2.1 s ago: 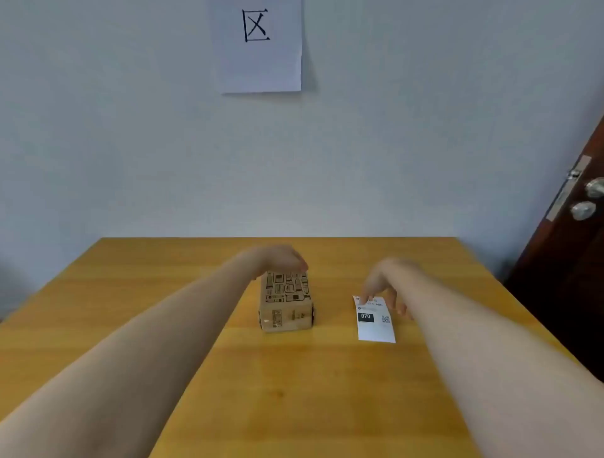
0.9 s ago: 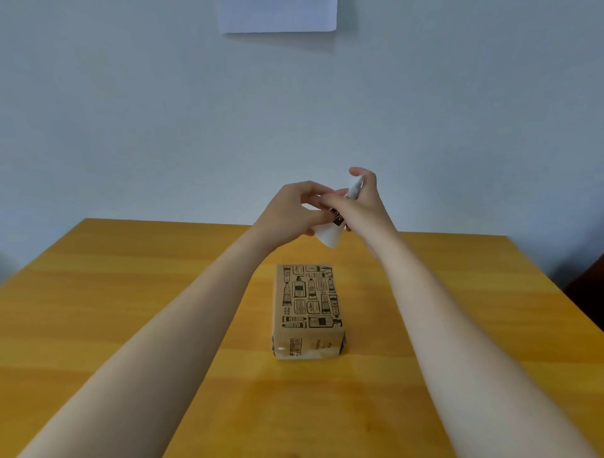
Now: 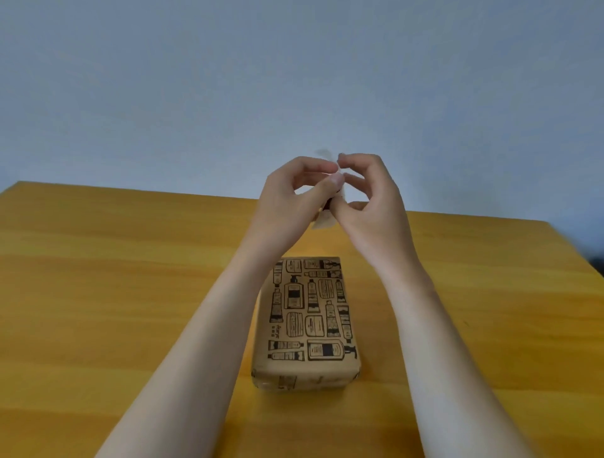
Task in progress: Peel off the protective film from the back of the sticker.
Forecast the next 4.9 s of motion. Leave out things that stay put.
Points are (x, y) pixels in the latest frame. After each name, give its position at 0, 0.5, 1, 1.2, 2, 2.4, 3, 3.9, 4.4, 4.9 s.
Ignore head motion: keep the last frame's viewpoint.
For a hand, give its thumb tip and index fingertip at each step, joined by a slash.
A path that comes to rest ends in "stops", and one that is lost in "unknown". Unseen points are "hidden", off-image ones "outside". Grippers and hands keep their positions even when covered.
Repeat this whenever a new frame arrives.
white printed shipping label: (330, 195) (331, 183) (340, 187) (340, 188) (342, 195) (343, 194) (342, 196) (342, 196) (334, 192) (337, 186)
left hand: (335, 177)/(336, 173) (324, 169)/(325, 186) (325, 165)/(342, 175) (323, 156)/(341, 173) (338, 166)/(343, 166) (336, 164)/(348, 169) (330, 166)/(344, 169) (329, 163)/(340, 172) (324, 163)/(336, 174) (330, 159)/(331, 174)
right hand: (333, 184)/(340, 161) (346, 171)/(340, 173) (348, 163)/(349, 169) (342, 163)/(349, 170) (354, 158)/(350, 167) (358, 156)/(353, 164) (356, 160)/(352, 166) (353, 163)/(348, 167) (353, 164)/(348, 170) (352, 163)/(343, 169)

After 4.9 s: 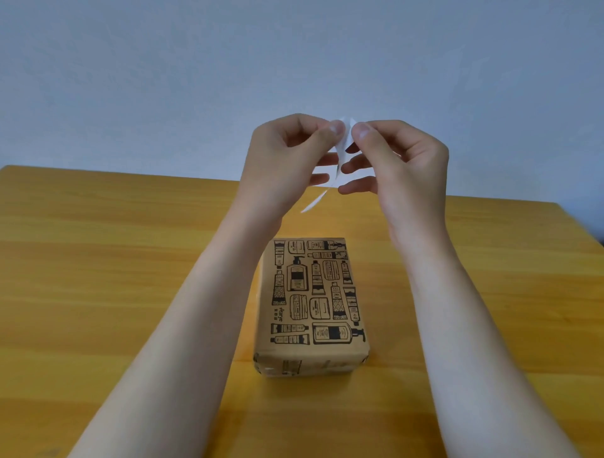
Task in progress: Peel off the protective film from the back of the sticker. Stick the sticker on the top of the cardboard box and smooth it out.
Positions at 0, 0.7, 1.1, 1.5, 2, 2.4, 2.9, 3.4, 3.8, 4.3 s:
white printed shipping label: (343, 156) (345, 158) (353, 131) (359, 126) (352, 119) (340, 142) (319, 148) (320, 174) (311, 211) (309, 264)
white sticker backing film: (329, 170) (320, 161) (322, 125) (288, 132) (238, 154) (182, 231) stops
left hand: (335, 128)/(337, 144) (293, 105)/(318, 148) (305, 123)/(286, 122) (245, 127)/(237, 123) (176, 130)/(166, 131) (282, 108)/(278, 93) (313, 133)/(322, 129) (306, 160)/(313, 159) (297, 198)/(290, 193) (293, 259)/(270, 232)
right hand: (359, 131)/(350, 139) (377, 131)/(358, 152) (379, 128)/(365, 147) (407, 136)/(398, 143) (413, 143)/(403, 145) (395, 136)/(376, 148) (375, 114)/(340, 139) (344, 162)/(344, 172) (327, 202)/(336, 188) (322, 258)/(340, 212)

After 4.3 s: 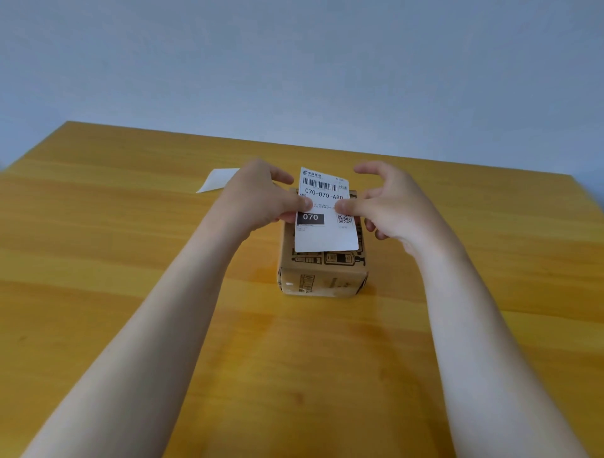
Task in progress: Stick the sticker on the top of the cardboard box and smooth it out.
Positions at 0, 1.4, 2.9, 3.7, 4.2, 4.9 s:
white printed shipping label: (325, 210) (326, 219) (325, 220) (326, 221) stops
left hand: (312, 204)/(294, 183) (319, 217)/(297, 183) (324, 211)/(299, 178) (325, 214)/(299, 179) (327, 217)/(291, 174) (327, 214)/(302, 199)
right hand: (336, 204)/(354, 167) (335, 219)/(350, 173) (329, 218)/(346, 173) (329, 218)/(345, 178) (329, 216)/(355, 172) (330, 207)/(348, 181)

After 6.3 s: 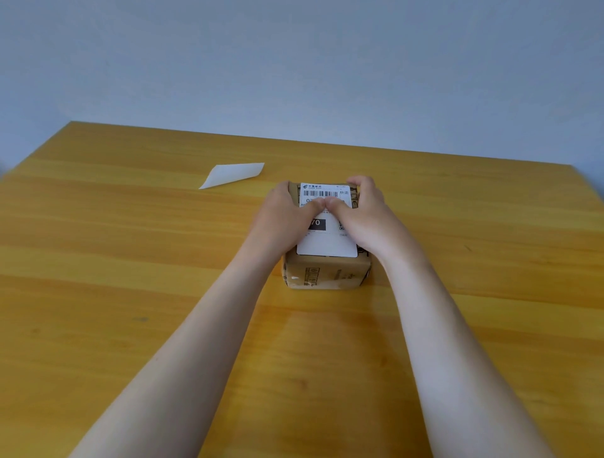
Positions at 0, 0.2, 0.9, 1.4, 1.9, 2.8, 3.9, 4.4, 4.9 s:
white printed shipping label: (327, 219) (326, 219) (330, 220) (329, 220) (331, 203) (335, 183) (336, 183) (337, 183) (340, 191)
printed brown cardboard box: (326, 235) (326, 235) (330, 237) (330, 237) (331, 220) (334, 198) (335, 199) (337, 200) (339, 206)
left hand: (323, 194)/(308, 198) (324, 188)/(299, 190) (327, 198)/(313, 203) (305, 198)/(309, 198) (326, 187)/(316, 185) (331, 171)/(327, 162) (332, 186)/(329, 161) (338, 170)/(323, 155) (338, 200)/(338, 172)
right hand: (330, 192)/(346, 178) (327, 188)/(345, 179) (329, 197)/(353, 172) (352, 196)/(352, 174) (334, 184)/(360, 159) (336, 169)/(365, 144) (340, 194)/(358, 154) (336, 173)/(358, 145) (343, 204)/(360, 155)

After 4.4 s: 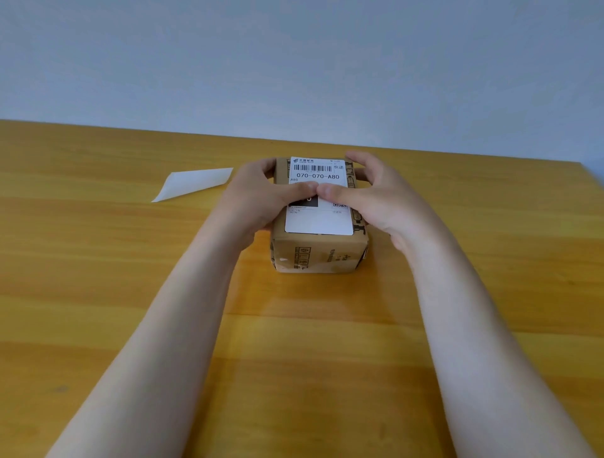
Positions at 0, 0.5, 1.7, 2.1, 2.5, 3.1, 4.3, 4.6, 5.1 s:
white printed shipping label: (319, 195) (322, 205) (323, 193) (323, 194) (320, 190) (322, 192) (319, 203) (318, 210) (319, 219)
printed brown cardboard box: (319, 215) (320, 225) (321, 213) (322, 214) (319, 210) (320, 213) (318, 224) (318, 229) (320, 239)
left hand: (319, 178)/(300, 159) (320, 216)/(319, 180) (331, 216)/(296, 160) (321, 231)/(304, 168) (319, 176)/(300, 158) (318, 185)/(305, 163) (332, 207)/(301, 164) (321, 190)/(291, 174) (304, 172)/(282, 184)
right hand: (317, 183)/(343, 146) (324, 228)/(346, 157) (325, 223)/(352, 155) (333, 238)/(355, 160) (321, 177)/(337, 153) (319, 191)/(339, 156) (316, 198)/(335, 167) (318, 185)/(341, 170) (333, 173)/(336, 185)

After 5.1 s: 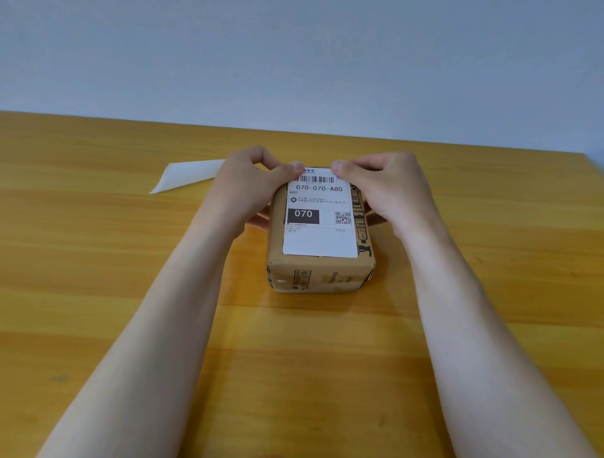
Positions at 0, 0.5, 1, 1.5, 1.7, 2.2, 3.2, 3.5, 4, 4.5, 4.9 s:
white printed shipping label: (319, 210) (318, 190) (317, 202) (317, 210) (314, 195) (316, 191) (317, 189) (317, 189) (317, 189) (317, 181) (318, 181)
printed brown cardboard box: (320, 229) (318, 210) (317, 222) (317, 229) (311, 214) (316, 211) (316, 210) (316, 210) (317, 210) (318, 202) (319, 202)
left hand: (303, 161)/(281, 174) (329, 187)/(286, 142) (315, 172)/(286, 162) (296, 159)/(283, 172) (306, 153)/(298, 157) (297, 157)/(292, 171) (289, 159)/(288, 180) (318, 165)/(283, 166) (307, 164)/(293, 172) (308, 161)/(303, 155) (315, 166)/(319, 157)
right hand: (333, 162)/(336, 174) (319, 176)/(326, 162) (320, 170)/(343, 160) (340, 159)/(346, 175) (333, 153)/(340, 148) (337, 157)/(340, 144) (349, 161)/(342, 145) (326, 162)/(335, 156) (325, 167)/(333, 150) (339, 163)/(336, 138) (317, 170)/(311, 160)

